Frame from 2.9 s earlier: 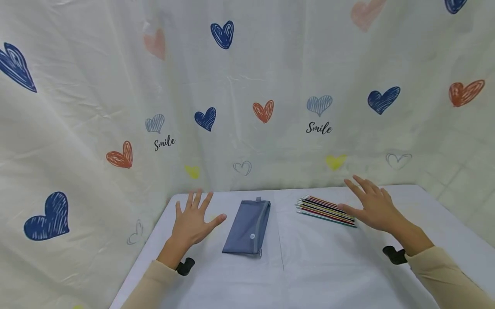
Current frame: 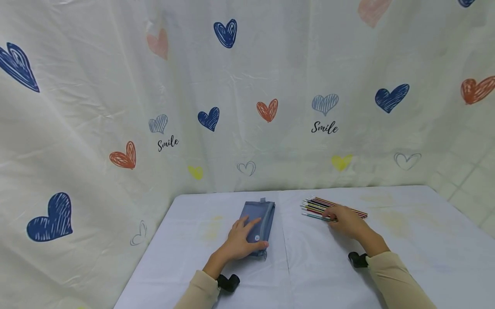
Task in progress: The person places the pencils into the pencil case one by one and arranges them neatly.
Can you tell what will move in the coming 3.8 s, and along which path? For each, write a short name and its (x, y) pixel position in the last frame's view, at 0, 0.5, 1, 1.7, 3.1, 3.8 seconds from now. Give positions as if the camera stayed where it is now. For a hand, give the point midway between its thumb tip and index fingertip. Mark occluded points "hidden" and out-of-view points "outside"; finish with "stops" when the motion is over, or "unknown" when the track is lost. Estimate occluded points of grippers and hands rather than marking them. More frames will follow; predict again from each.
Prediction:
teal striped pencil: (331, 221) (330, 224) (331, 227) (332, 231) (309, 229) (284, 234)
right hand: (333, 224) (335, 225) (337, 227) (336, 230) (314, 221) (288, 227)

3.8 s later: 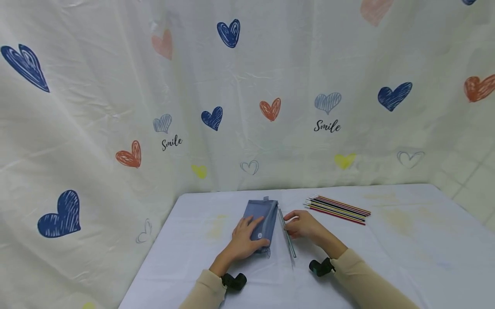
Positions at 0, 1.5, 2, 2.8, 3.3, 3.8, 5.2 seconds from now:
teal striped pencil: (287, 232) (268, 228) hidden hidden hidden hidden hidden
right hand: (291, 226) (276, 220) (273, 219) (276, 220) (310, 212) (338, 211) (344, 222)

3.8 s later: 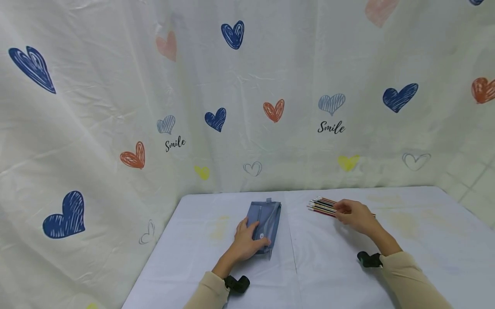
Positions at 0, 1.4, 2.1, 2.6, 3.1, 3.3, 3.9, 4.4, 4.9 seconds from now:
red striped pencil: (336, 217) (338, 221) (339, 225) (335, 223) (330, 221) (328, 219) (321, 217) (308, 226) (293, 233)
right hand: (342, 213) (348, 224) (346, 228) (341, 226) (336, 223) (334, 220) (327, 216) (314, 226) (300, 234)

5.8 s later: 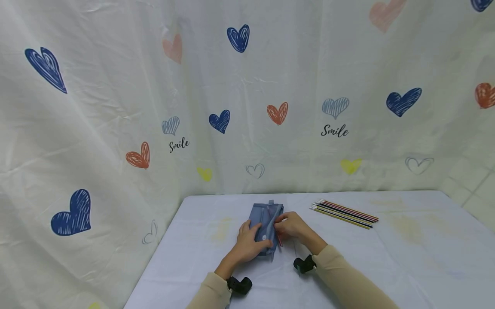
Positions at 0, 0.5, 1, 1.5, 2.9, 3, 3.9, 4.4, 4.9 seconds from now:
right hand: (282, 227) (277, 228) (276, 230) (285, 229) (345, 210) (346, 211) (352, 219) (352, 220) (349, 223)

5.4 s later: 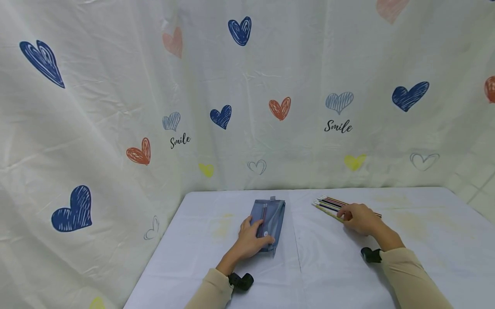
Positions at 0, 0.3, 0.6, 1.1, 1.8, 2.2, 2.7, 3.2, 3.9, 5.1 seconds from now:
yellow striped pencil: (341, 221) (337, 220) (334, 216) (330, 214) (324, 215) (320, 218) (310, 223) (301, 229) (286, 233) hidden
right hand: (349, 222) (344, 220) (341, 217) (337, 215) (331, 215) (327, 218) (317, 223) (307, 230) (290, 229) (280, 226)

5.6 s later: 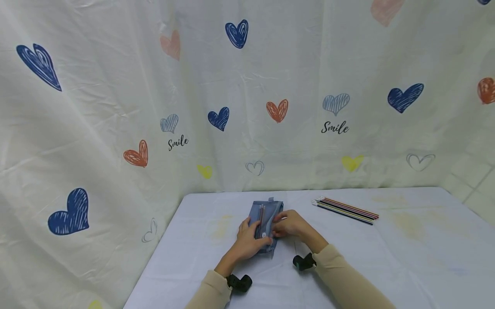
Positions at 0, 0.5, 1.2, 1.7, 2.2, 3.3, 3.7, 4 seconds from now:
right hand: (280, 228) (309, 214) (347, 205) (353, 211) (353, 216) (350, 222) (347, 220) (344, 216)

